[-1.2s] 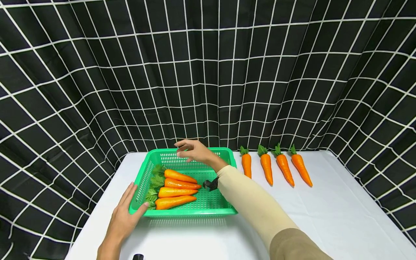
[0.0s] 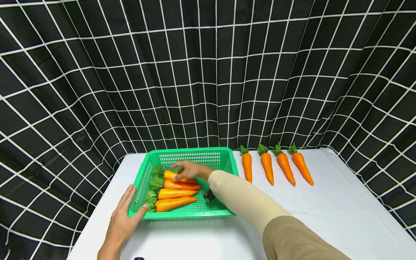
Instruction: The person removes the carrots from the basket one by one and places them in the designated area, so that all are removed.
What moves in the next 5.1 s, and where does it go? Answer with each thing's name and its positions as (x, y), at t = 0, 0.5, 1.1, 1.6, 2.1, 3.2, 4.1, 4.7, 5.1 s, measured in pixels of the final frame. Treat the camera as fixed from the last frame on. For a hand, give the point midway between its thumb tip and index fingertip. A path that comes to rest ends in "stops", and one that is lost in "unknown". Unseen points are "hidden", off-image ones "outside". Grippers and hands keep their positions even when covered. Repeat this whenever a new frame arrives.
orange carrot with green leaves: (177, 178) (177, 177) (175, 174) (171, 164) (176, 156) (184, 167) (220, 184) (248, 181) (259, 182)
right hand: (175, 174) (177, 176) (175, 171) (173, 160) (179, 152) (189, 161) (229, 178) (256, 175) (267, 176)

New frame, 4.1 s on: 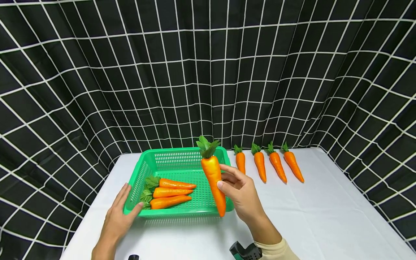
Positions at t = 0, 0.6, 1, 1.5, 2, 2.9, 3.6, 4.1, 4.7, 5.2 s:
orange carrot with green leaves: (214, 180) (245, 176) (253, 179) (254, 194) (255, 205) (256, 210) (258, 211) (246, 224) stops
right hand: (222, 174) (248, 172) (258, 173) (261, 184) (259, 194) (258, 200) (260, 199) (262, 194) (271, 190) (273, 179)

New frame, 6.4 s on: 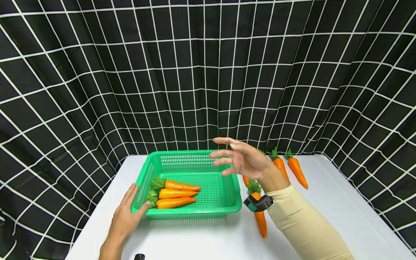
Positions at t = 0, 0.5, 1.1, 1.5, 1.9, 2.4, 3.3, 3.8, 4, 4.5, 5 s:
orange carrot with green leaves: (179, 186) (179, 186) (179, 186) (179, 186) (179, 186) (179, 186) (180, 187) (181, 190) (181, 188) (179, 181) (178, 178)
right hand: (225, 143) (209, 141) (190, 149) (182, 159) (180, 165) (179, 169) (178, 184) (178, 188) (178, 185) (176, 176) (175, 175)

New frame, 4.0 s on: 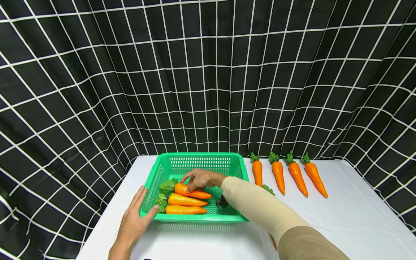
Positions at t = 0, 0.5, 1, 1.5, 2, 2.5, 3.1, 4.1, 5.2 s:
orange carrot with green leaves: (190, 191) (188, 184) (187, 182) (186, 179) (189, 177) (197, 181) (209, 189) (231, 199) (269, 198)
right hand: (187, 189) (185, 180) (184, 178) (184, 174) (188, 171) (195, 172) (208, 179) (232, 186) (274, 184)

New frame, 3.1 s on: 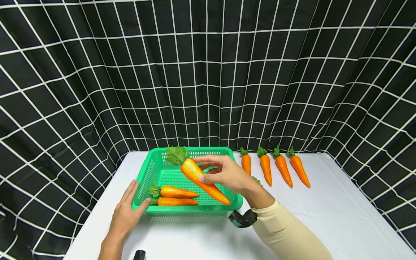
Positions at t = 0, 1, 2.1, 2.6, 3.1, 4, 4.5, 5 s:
orange carrot with green leaves: (200, 179) (221, 187) (257, 186) (274, 186) (286, 188) (287, 198) (285, 204) (284, 206)
right hand: (200, 171) (222, 176) (261, 174) (279, 174) (291, 177) (292, 187) (289, 194) (287, 197)

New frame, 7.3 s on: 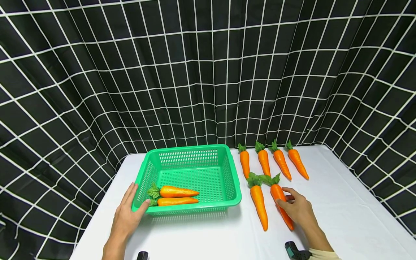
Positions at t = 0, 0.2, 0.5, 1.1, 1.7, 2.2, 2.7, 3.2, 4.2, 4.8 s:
right hand: (284, 195) (285, 194) (289, 190) (296, 181) (287, 167) (268, 156) (243, 154) (218, 156) (188, 167) (180, 174)

